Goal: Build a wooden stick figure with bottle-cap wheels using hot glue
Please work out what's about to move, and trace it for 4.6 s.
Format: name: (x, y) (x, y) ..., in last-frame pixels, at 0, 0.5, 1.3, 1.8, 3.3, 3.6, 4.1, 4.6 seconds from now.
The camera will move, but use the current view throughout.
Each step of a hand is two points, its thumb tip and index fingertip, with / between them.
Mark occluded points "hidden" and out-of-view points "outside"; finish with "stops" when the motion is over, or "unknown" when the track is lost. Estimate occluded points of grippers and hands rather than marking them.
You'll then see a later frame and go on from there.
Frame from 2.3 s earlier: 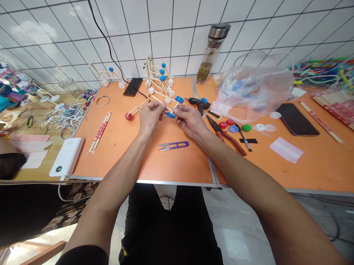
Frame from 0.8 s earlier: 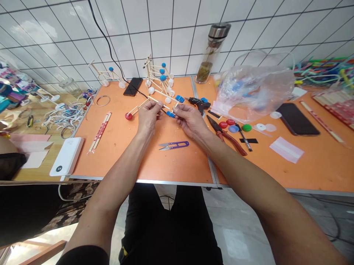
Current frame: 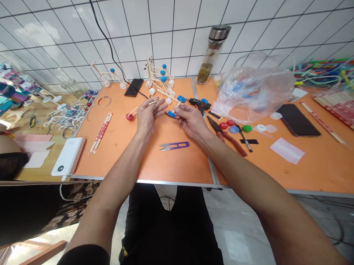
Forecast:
short wooden stick: (153, 103) (158, 108) (159, 103) (160, 104) stops
left hand: (159, 102)/(158, 99) (161, 100)/(158, 99) (165, 98)/(160, 103) (164, 100)/(162, 105) (170, 101)/(165, 108) stops

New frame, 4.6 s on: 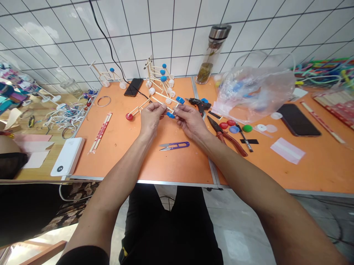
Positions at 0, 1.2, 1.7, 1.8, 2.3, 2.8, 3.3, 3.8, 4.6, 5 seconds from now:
stick axle with two blue bottle-cap wheels: (176, 107) (172, 116) (170, 122) (171, 123) (169, 128) stops
short wooden stick: (161, 104) (152, 97) (146, 94) (141, 92) (151, 96) (163, 101) (163, 102) (168, 104) (182, 97) (183, 98)
left hand: (169, 102)/(164, 108) (160, 90)/(153, 100) (153, 83)/(148, 98) (147, 80)/(143, 96) (160, 88)/(152, 100) (171, 97)/(161, 104) (173, 99)/(163, 105) (168, 94)/(163, 96) (175, 97)/(170, 107) (175, 100)/(174, 105)
right hand: (169, 109)/(176, 109) (169, 117)/(172, 119) (168, 123)/(172, 126) (168, 124)/(171, 126) (172, 124)/(171, 128) (172, 111)/(169, 110) (171, 111)/(172, 113) (174, 112)/(172, 113) (180, 89)/(186, 96) (183, 86)/(189, 98)

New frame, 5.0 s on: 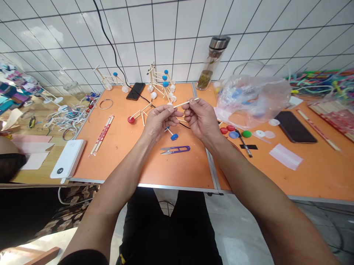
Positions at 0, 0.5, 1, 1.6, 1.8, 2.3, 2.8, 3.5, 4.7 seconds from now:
short wooden stick: (185, 103) (185, 104) (185, 104) (173, 109) (163, 104) (159, 103) (159, 106) (159, 103) (166, 105)
black hot glue gun: (201, 109) (201, 109) (201, 109) (201, 109) (201, 109) (201, 109) (198, 110) (210, 89) (200, 96)
left hand: (177, 105)/(176, 110) (175, 108)/(175, 110) (176, 108)/(173, 112) (175, 102)/(171, 109) (168, 93)/(163, 104) (168, 94)/(163, 100) (166, 95)/(162, 101) (165, 94)/(163, 99) (168, 106)/(172, 104)
right hand: (185, 92)/(191, 104) (184, 93)/(190, 102) (183, 93)/(190, 103) (170, 107)/(175, 112) (171, 118)/(174, 116) (211, 111)/(210, 110) (200, 118)/(208, 110) (212, 103)/(222, 103) (199, 102)/(200, 111)

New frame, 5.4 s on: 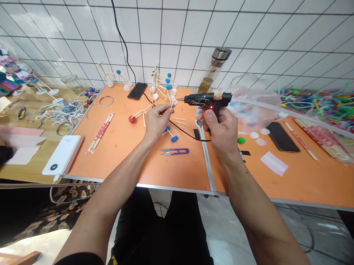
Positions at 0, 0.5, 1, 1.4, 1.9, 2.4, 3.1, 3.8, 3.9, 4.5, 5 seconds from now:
short wooden stick: (170, 107) (170, 108) (170, 108) (171, 108) (171, 108) (170, 108) (170, 107) (169, 106) (170, 106) (172, 110) (179, 118)
black hot glue gun: (209, 101) (209, 100) (207, 101) (207, 101) (208, 101) (209, 101) (208, 102) (213, 107) (207, 111) (197, 115) (206, 120)
left hand: (172, 109)/(176, 107) (173, 109)/(177, 109) (173, 109)/(177, 108) (173, 109)/(177, 108) (173, 109)/(177, 108) (173, 108)/(177, 108) (173, 108)/(179, 109) (171, 108)/(176, 107) (171, 107)/(175, 107) (176, 107)/(176, 110) (180, 113)/(179, 115)
right hand: (203, 105)/(205, 115) (205, 105)/(203, 117) (203, 106)/(204, 117) (203, 106)/(204, 118) (206, 108)/(203, 119) (206, 108)/(204, 118) (206, 109)/(203, 119) (207, 113)/(207, 120) (206, 115)/(206, 123) (198, 116)/(196, 112) (178, 121)/(173, 123)

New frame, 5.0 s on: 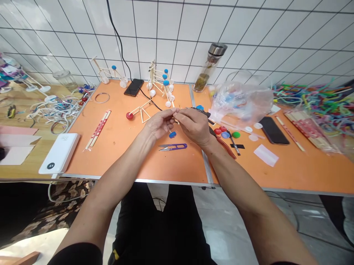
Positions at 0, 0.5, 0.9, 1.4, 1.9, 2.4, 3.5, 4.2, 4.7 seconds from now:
stick axle with two blue bottle-cap wheels: (171, 132) (171, 132) (171, 130) (165, 115) (163, 117) (162, 118) (166, 118) stops
short wooden stick: (176, 114) (201, 99) (197, 100) (195, 99) (182, 111) (175, 114) stops
left hand: (178, 109)/(176, 111) (164, 123)/(172, 122) (165, 129)/(169, 134) (165, 115)/(163, 116) (165, 116)/(163, 115) (163, 120)/(159, 117) (165, 119)/(162, 118) stops
right hand: (176, 117)/(171, 119) (198, 97)/(198, 99) (196, 102)/(198, 100) (195, 102)/(200, 101) (183, 114)/(185, 112) (181, 116)/(181, 116) (181, 118)/(181, 120) stops

